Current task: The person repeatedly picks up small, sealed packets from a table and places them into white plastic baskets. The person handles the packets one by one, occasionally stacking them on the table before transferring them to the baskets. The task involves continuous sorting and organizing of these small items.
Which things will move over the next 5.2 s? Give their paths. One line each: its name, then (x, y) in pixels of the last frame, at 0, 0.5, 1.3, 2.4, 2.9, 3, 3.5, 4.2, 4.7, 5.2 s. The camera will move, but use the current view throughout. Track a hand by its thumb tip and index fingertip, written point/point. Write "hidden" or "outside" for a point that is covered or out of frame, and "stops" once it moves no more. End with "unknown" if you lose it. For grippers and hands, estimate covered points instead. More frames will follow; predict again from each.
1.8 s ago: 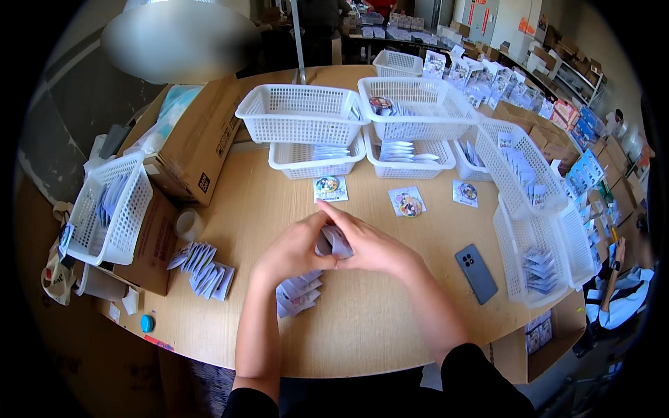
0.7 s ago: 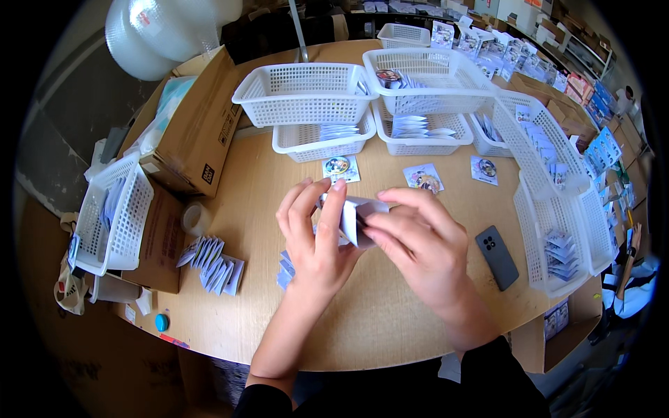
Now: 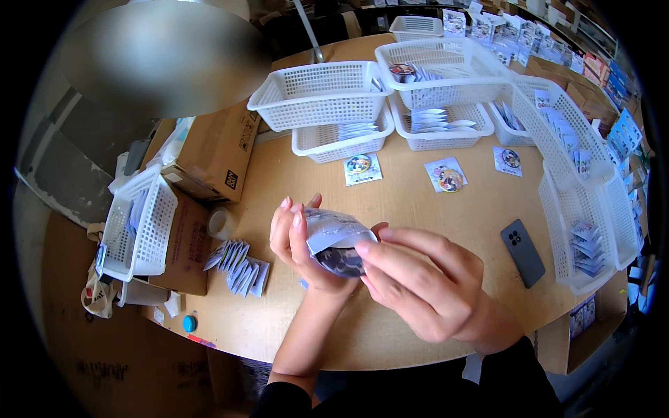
lavender badge packet: (338, 241) (345, 235) (501, 101) hidden hidden hidden hidden hidden hidden hidden
lavender packet with red badge: (338, 238) (338, 238) (338, 238) (357, 238) (364, 242) (369, 246) (352, 263) (323, 271) (322, 278) (414, 232)
left hand: (377, 225)/(295, 213) (366, 223)/(312, 207) (423, 250)/(434, 226) (361, 265)/(332, 227) (365, 266)/(347, 221) (372, 271)/(349, 220) (372, 281)/(334, 238) (352, 262)/(288, 248) (355, 271)/(282, 251) (357, 259)/(337, 225)
right hand: (376, 266)/(375, 260) (363, 262)/(367, 234) (509, 116)/(507, 106) (508, 117)/(510, 115) (371, 264)/(357, 219) (371, 273)/(358, 221) (368, 296)/(347, 240) (342, 299)/(332, 277) (344, 305)/(326, 285) (451, 247)/(442, 232)

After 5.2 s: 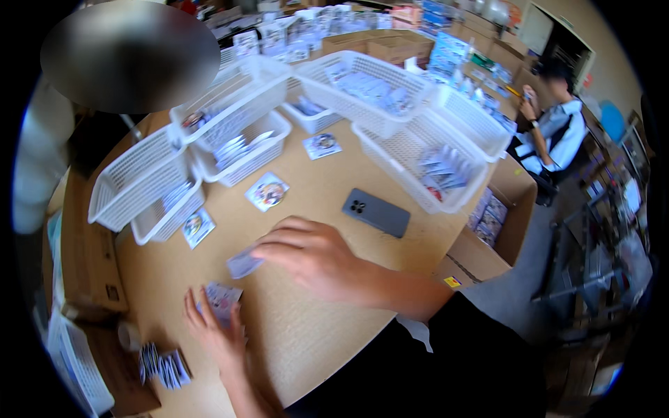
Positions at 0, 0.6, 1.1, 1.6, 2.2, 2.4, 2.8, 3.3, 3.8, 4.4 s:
lavender packet with red badge: (246, 261) (441, 160) hidden hidden hidden hidden hidden hidden hidden hidden
lavender badge packet: (222, 300) (223, 295) (263, 293) (267, 323) (221, 354) (225, 350) (230, 339) (236, 89) hidden hidden
left hand: (233, 305)/(198, 286) (233, 309)/(199, 286) (275, 317)/(230, 285) (290, 334)/(228, 313) (235, 326)/(193, 353) (230, 325)/(195, 341) (252, 319)/(198, 325) (244, 303)/(215, 291) (251, 303)/(214, 284) (242, 310)/(188, 296)
right hand: (282, 256)/(261, 249) (452, 153)/(447, 153) (365, 249)/(350, 233) (263, 334)/(251, 298) (239, 376)/(228, 361) (245, 372)/(232, 356) (248, 348)/(234, 340) (244, 81)/(239, 79) (259, 79)/(261, 76) (227, 295)/(208, 254)

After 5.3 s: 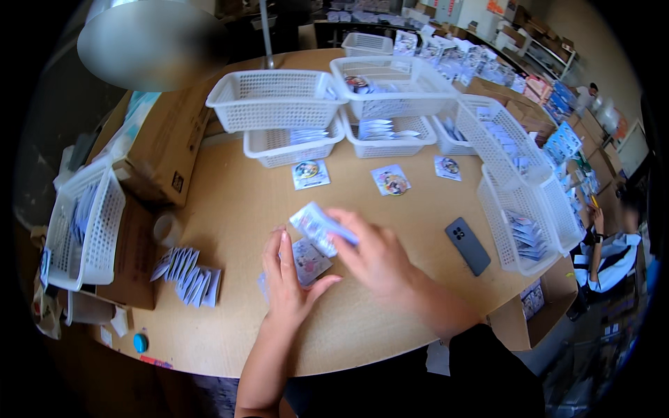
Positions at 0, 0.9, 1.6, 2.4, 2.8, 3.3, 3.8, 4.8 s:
lavender badge packet: (322, 229) (408, 83) hidden hidden hidden hidden hidden hidden
lavender badge packet: (309, 260) (320, 249) (299, 252) (296, 283) (295, 290) (366, 216) (540, 149) hidden
lavender badge packet: hidden hidden hidden hidden hidden (314, 274) (311, 284) (308, 257)
left hand: (333, 270)/(291, 231) (328, 270)/(301, 228) (320, 265)/(263, 230) (317, 279)/(264, 281) (325, 283)/(261, 280) (322, 276)/(304, 244) (315, 307)/(305, 259) (304, 254)/(294, 228)
right hand: (335, 237)/(331, 206) (406, 79)/(406, 77) (305, 263)/(294, 231) (307, 314)/(307, 290) (315, 304)/(312, 291) (378, 218)/(368, 191) (541, 152)/(540, 144) (347, 257)/(344, 238)

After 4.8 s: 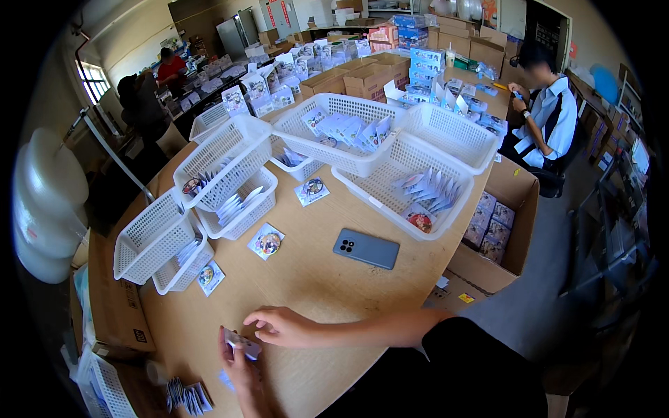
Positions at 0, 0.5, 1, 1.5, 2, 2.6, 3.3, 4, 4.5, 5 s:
lavender packet with red badge: hidden (208, 383) (208, 383) (208, 383) (208, 383) (208, 383) (194, 394) (181, 390) (158, 398) (186, 386)
left hand: (236, 344)/(222, 328) (216, 352)/(214, 335) (214, 349)/(234, 337) (221, 344)/(244, 337) (231, 342)/(260, 333) (271, 367)/(243, 344) (262, 371)/(227, 344) (194, 352)/(210, 347) (200, 367)/(195, 358) (194, 354)/(210, 352)
right hand: (257, 334)/(245, 321) (261, 354)/(247, 334) (258, 345)/(259, 338) (263, 341)/(266, 332) (261, 338)/(248, 326) (241, 129)/(239, 129) (251, 314)/(239, 305) (237, 367)/(219, 358) (238, 361)/(225, 356) (237, 362)/(233, 357)

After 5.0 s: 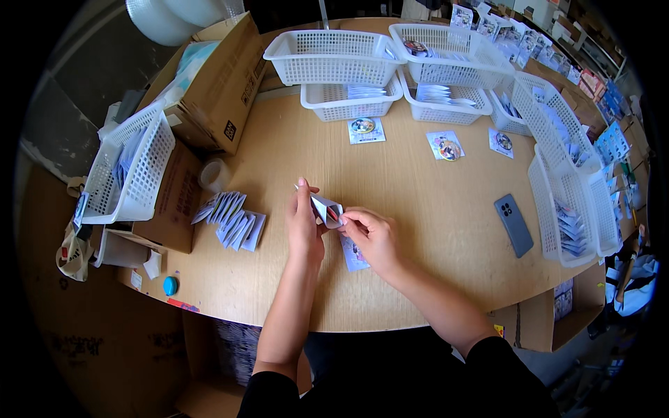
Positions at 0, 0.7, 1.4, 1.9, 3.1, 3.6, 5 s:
lavender packet with red badge: (325, 211) (339, 209) (350, 210) (364, 206) (567, 207) hidden hidden
lavender badge packet: (354, 254) (354, 254) (354, 254) (354, 254) (349, 246) (363, 239) (348, 270)
left hand: (301, 181)/(315, 191) (306, 180)/(317, 190) (312, 184)/(318, 191) (312, 182)/(334, 191) (346, 260)/(364, 213) (353, 257)/(366, 217) (344, 212)/(339, 196)
right hand: (343, 222)/(342, 214) (342, 225)/(340, 214) (345, 217)/(344, 212) (360, 206)/(361, 205) (561, 193)/(559, 194) (567, 213)/(567, 208) (368, 293)/(349, 252)

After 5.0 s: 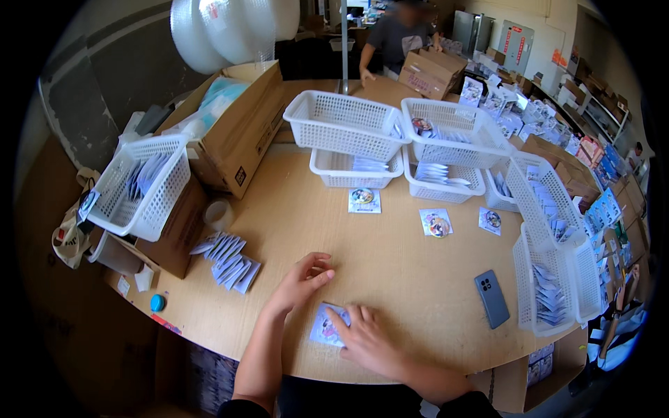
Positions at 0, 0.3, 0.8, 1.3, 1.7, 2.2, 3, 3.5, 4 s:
lavender badge packet: (329, 325) (348, 299) (332, 279) (319, 294) (370, 282) (492, 128) hidden hidden hidden
left hand: (334, 274)/(331, 258) (332, 286)/(340, 249) (359, 293)/(344, 257) (350, 294)/(303, 279) (365, 301)/(346, 263) (370, 306)/(376, 293) (342, 275)/(344, 260) (257, 294)/(247, 249) (234, 274)/(236, 256)
right hand: (345, 349)/(333, 310) (356, 329)/(361, 272) (364, 297)/(363, 276) (328, 325)/(323, 303) (359, 295)/(367, 264) (494, 143)/(500, 119) (485, 120)/(490, 122) (374, 287)/(373, 283) (343, 318)/(338, 310)

